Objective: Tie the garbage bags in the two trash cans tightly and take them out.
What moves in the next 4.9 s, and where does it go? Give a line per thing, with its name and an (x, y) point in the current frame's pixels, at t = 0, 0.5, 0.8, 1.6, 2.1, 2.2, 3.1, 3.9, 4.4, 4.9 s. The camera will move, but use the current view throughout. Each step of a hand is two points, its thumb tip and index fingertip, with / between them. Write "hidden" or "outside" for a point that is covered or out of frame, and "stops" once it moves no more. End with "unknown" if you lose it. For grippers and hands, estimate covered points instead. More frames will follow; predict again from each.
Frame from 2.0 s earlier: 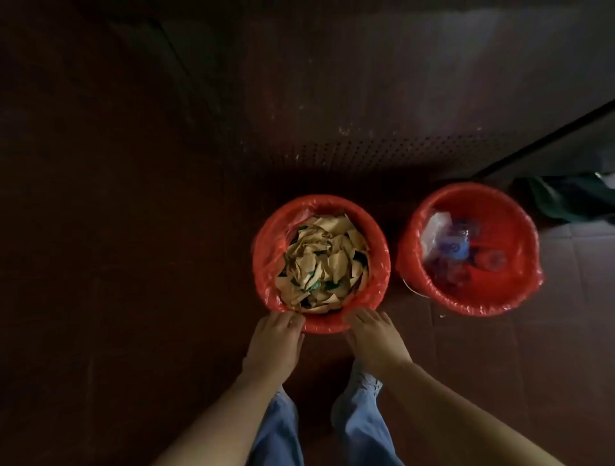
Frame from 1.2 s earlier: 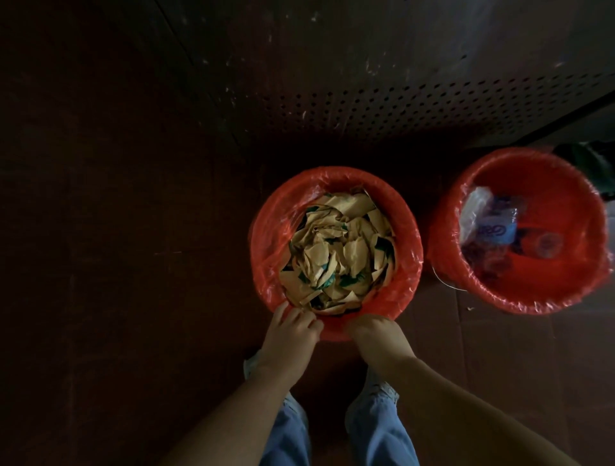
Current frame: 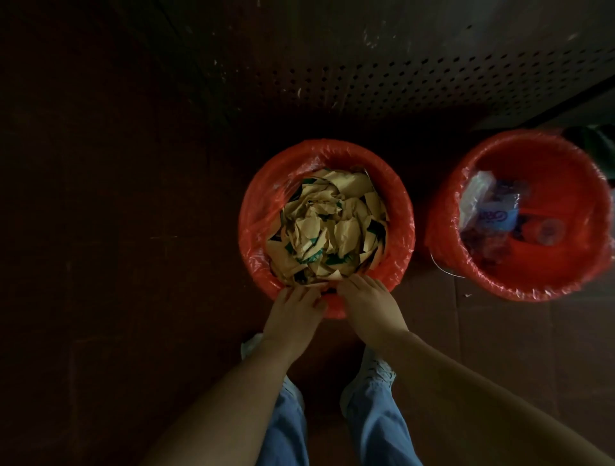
red garbage bag of brown paper scraps: (327, 227) (327, 223) (326, 225) (325, 223) (328, 226) (329, 227) (322, 232) (310, 225) (322, 223) (334, 219)
left hand: (313, 321)/(319, 310) (321, 289)/(328, 285) (335, 315)/(330, 291) (360, 295)/(358, 274) (321, 264)/(322, 246) (308, 254)/(308, 238) (242, 215)/(243, 210) (240, 211)/(231, 209) (300, 188)/(301, 188) (314, 209)/(303, 216)
right hand: (342, 298)/(337, 290) (357, 311)/(348, 301) (348, 289)/(344, 273) (413, 266)/(406, 265) (360, 259)/(351, 256) (374, 235)/(376, 224) (409, 222)/(412, 221) (360, 203)/(368, 202) (361, 225)/(371, 221) (413, 241)/(416, 259)

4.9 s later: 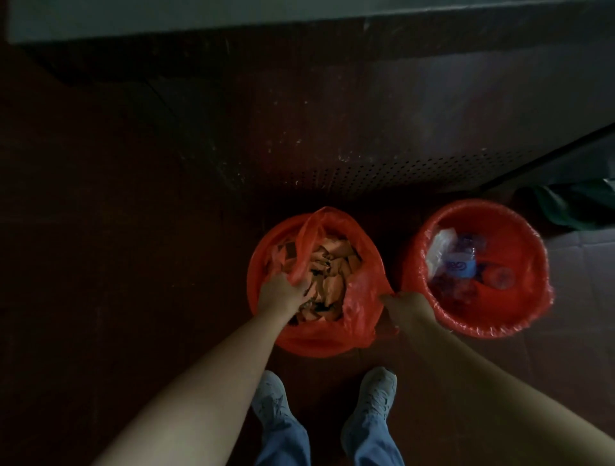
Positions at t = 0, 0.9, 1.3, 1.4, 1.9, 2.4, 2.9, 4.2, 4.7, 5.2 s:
red garbage bag of brown paper scraps: (324, 280) (321, 294) (308, 292) (306, 288) (301, 272) (302, 269) (293, 270) (311, 279) (309, 276) (307, 271)
left hand: (308, 274)/(301, 278) (309, 300)/(321, 288) (332, 307)/(332, 309) (327, 303)/(327, 304) (271, 274)/(260, 279) (258, 262)/(256, 264) (277, 278)/(286, 277) (280, 267)/(273, 265) (272, 277)/(273, 275) (319, 284)/(320, 287)
right hand: (383, 295)/(385, 309) (356, 301)/(335, 279) (326, 316)/(304, 300) (323, 315)/(300, 303) (349, 274)/(352, 283) (382, 277)/(377, 278) (351, 268)/(339, 270) (371, 269)/(373, 265) (388, 282)/(382, 284) (351, 296)/(341, 292)

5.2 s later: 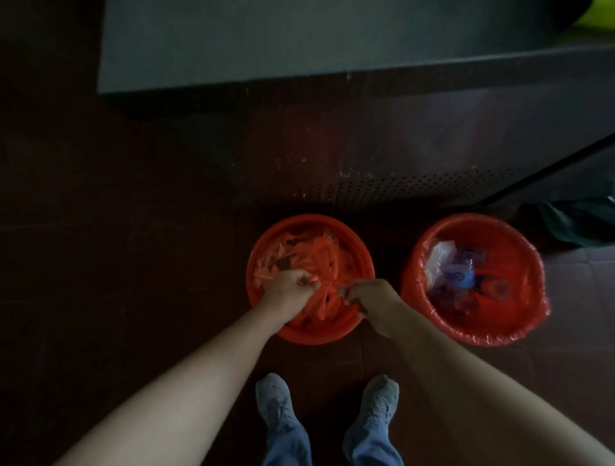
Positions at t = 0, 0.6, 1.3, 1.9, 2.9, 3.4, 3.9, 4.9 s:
red garbage bag of brown paper scraps: (309, 271) (312, 284) (473, 355) outside (577, 422) (582, 407) (585, 381) (585, 381)
left hand: (320, 283)/(320, 286) (289, 289)/(296, 274) (357, 323)/(363, 283) outside (550, 387)/(553, 364) (547, 351)/(552, 326) (486, 326)/(488, 307) (456, 309)/(457, 309)
right hand: (348, 295)/(339, 291) (326, 279)/(330, 278) outside outside outside/(604, 460) (613, 416)/(613, 413) (528, 346)/(521, 335) (497, 325)/(488, 322)

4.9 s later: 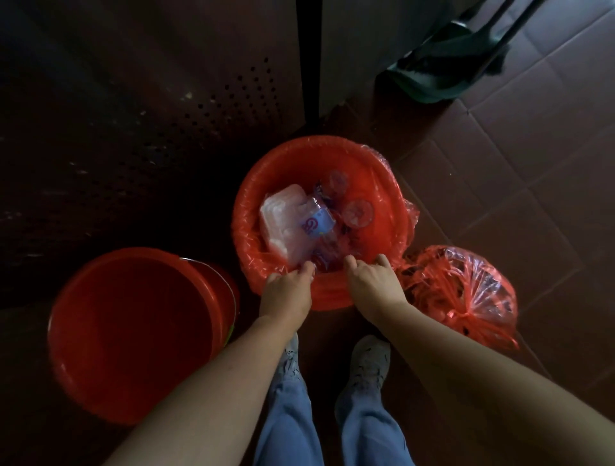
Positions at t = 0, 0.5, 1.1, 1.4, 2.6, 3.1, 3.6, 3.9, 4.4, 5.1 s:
red garbage bag of plastic bottles: (323, 221) (321, 214) (320, 221) (309, 218) (305, 216) (302, 217) (303, 208) (302, 225) (308, 232) (317, 217)
left hand: (307, 276)/(310, 275) (295, 261)/(302, 258) (309, 253)/(310, 235) (284, 245)/(283, 235) (298, 233)/(300, 235) (235, 222)/(236, 225) (281, 209)/(299, 195) (307, 216)/(313, 222) (300, 228)/(290, 237) (215, 194)/(212, 205)
right hand: (356, 270)/(350, 269) (361, 253)/(369, 268) (409, 219)/(410, 220) (343, 210)/(337, 206) (355, 210)/(348, 210) (366, 213)/(366, 225) (352, 211)/(328, 197) (341, 231)/(310, 198) (322, 236)/(324, 233) (441, 208)/(429, 230)

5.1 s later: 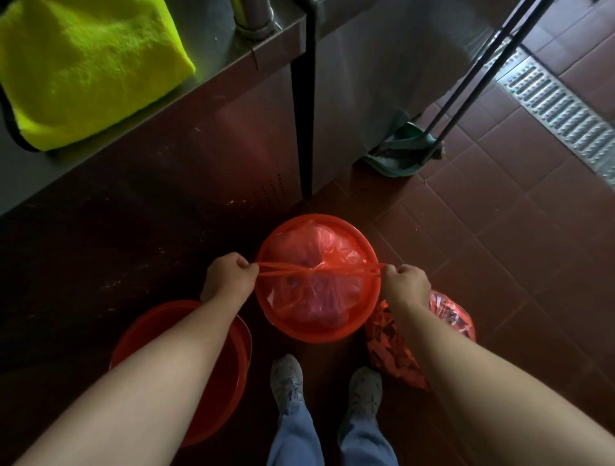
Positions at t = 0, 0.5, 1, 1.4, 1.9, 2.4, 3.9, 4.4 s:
red garbage bag of plastic bottles: (317, 276) (314, 273) (313, 277) (311, 278) (318, 275) (323, 273) outside outside
left hand: (255, 264)/(253, 271) (302, 265)/(313, 264) (320, 285)/(321, 287) (325, 273)/(324, 280) (286, 258)/(278, 265) (276, 264)/(276, 264) outside (540, 356)/(534, 349)
right hand: (392, 268)/(386, 281) (347, 263)/(337, 265) (328, 288)/(312, 270) (321, 280)/(311, 267) (348, 264)/(351, 255) (394, 278)/(391, 272) outside outside

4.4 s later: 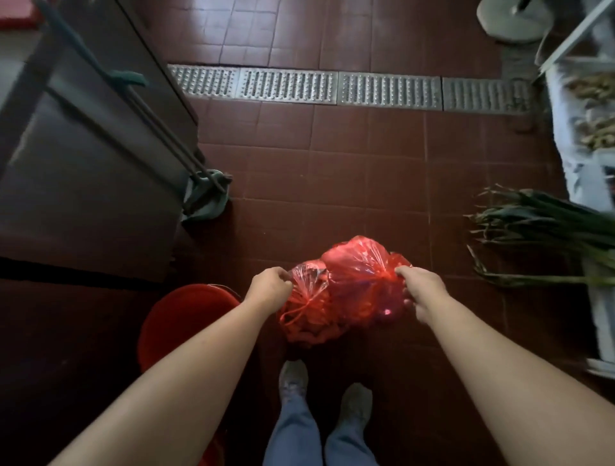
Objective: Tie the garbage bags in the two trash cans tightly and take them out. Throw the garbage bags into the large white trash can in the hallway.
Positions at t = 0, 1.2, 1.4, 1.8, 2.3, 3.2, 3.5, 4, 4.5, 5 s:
red garbage bag of brown paper scraps: (309, 304) (309, 304) (309, 304) (317, 298) (317, 300) (363, 348) (490, 411) outside hidden hidden
red garbage bag of plastic bottles: (365, 281) (385, 300) (386, 300) (388, 305) (389, 306) (613, 445) outside hidden hidden hidden
left hand: (288, 283)/(291, 279) (309, 306)/(304, 302) (321, 294)/(314, 288) (331, 296)/(318, 286) (309, 308)/(307, 301) (429, 330)/(417, 309) outside unknown
right hand: (395, 273)/(395, 278) (381, 316)/(380, 321) (379, 315)/(377, 322) (379, 322)/(378, 328) (398, 324)/(395, 327) outside outside unknown

